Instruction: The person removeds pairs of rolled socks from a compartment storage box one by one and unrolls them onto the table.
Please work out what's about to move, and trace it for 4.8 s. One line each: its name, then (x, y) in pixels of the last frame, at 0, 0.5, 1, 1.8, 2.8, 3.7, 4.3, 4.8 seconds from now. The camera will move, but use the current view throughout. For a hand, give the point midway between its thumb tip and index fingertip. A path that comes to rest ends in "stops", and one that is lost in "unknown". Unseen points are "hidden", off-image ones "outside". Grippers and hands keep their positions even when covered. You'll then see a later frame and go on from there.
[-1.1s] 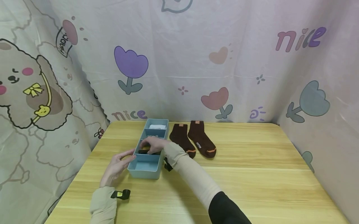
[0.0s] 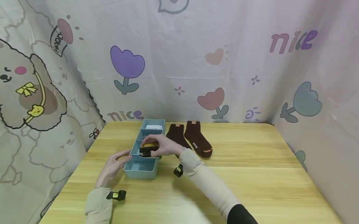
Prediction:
yellow sock with striped cuff: (149, 150) (173, 162) (190, 167) (214, 173) (220, 172) (223, 171) (222, 177) (223, 177)
left hand: (126, 153) (126, 154) (130, 148) (199, 179) (214, 173) (214, 174) (214, 180) (216, 182)
right hand: (142, 150) (166, 162) (185, 167) (210, 171) (219, 170) (225, 170) stops

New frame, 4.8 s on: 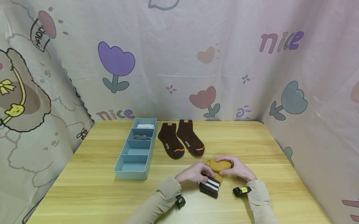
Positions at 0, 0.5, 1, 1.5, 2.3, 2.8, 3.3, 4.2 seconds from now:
yellow sock with striped cuff: (215, 175) (216, 175) (217, 174) (218, 174) (218, 172) (220, 168) (220, 167) (221, 165)
right hand: (215, 168) (217, 164) (218, 159) (218, 160) (217, 156) (218, 150) (217, 149) (218, 143)

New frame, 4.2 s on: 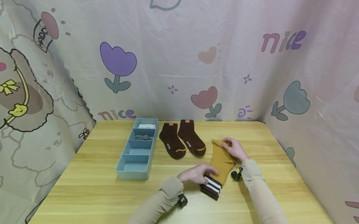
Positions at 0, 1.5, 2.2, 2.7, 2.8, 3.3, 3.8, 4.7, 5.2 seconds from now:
yellow sock with striped cuff: (222, 166) (222, 163) (223, 163) (223, 163) (223, 163) (229, 168) (240, 169) (243, 166) (241, 160)
left hand: (210, 181) (210, 180) (210, 181) (210, 182) (210, 183) (213, 187) (216, 180) (221, 167) (224, 154)
right hand: (219, 143) (223, 135) (218, 139) (219, 141) (221, 141) (236, 148) (255, 157) (262, 160) (265, 161)

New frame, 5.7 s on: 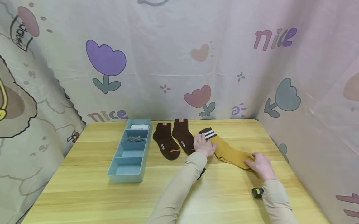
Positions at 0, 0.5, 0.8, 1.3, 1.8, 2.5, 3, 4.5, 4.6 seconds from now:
yellow sock with striped cuff: (227, 152) (220, 150) (217, 149) (214, 148) (213, 147) (212, 143) (214, 139) (228, 144) (229, 144)
left hand: (211, 142) (205, 141) (202, 140) (200, 137) (200, 136) (199, 132) (199, 130) (218, 142) (218, 142)
right hand: (248, 159) (234, 159) (232, 159) (228, 157) (226, 157) (224, 159) (230, 155) (249, 154) (250, 154)

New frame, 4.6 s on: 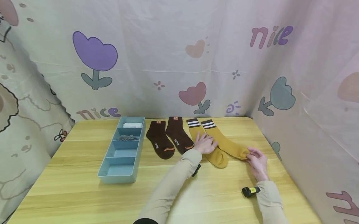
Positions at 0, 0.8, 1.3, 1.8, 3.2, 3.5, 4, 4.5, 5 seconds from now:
yellow sock with striped cuff: (224, 143) (224, 136) stops
yellow sock with striped cuff: (210, 152) (209, 150) (212, 150) (216, 147) (212, 145) (209, 144) stops
left hand: (213, 141) (215, 138) (212, 135) (214, 133) (208, 128) (206, 132) (202, 141) (178, 152) (133, 148)
right hand: (245, 153) (231, 148) (224, 152) (230, 149) (229, 144) (224, 144) (218, 143) (207, 144) (186, 148)

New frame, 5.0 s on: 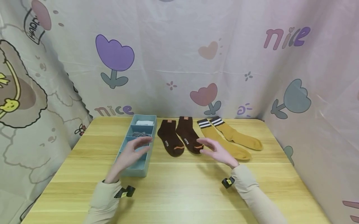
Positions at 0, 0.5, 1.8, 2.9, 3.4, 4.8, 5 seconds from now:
rolled gray socks: (141, 134) (141, 134) (141, 134) (136, 138) (135, 137) (174, 165) (181, 172)
left hand: (146, 143) (119, 141) (119, 149) (118, 150) unknown
right hand: (195, 147) (172, 146) (127, 134) (129, 143) (128, 140) (165, 166) (173, 174)

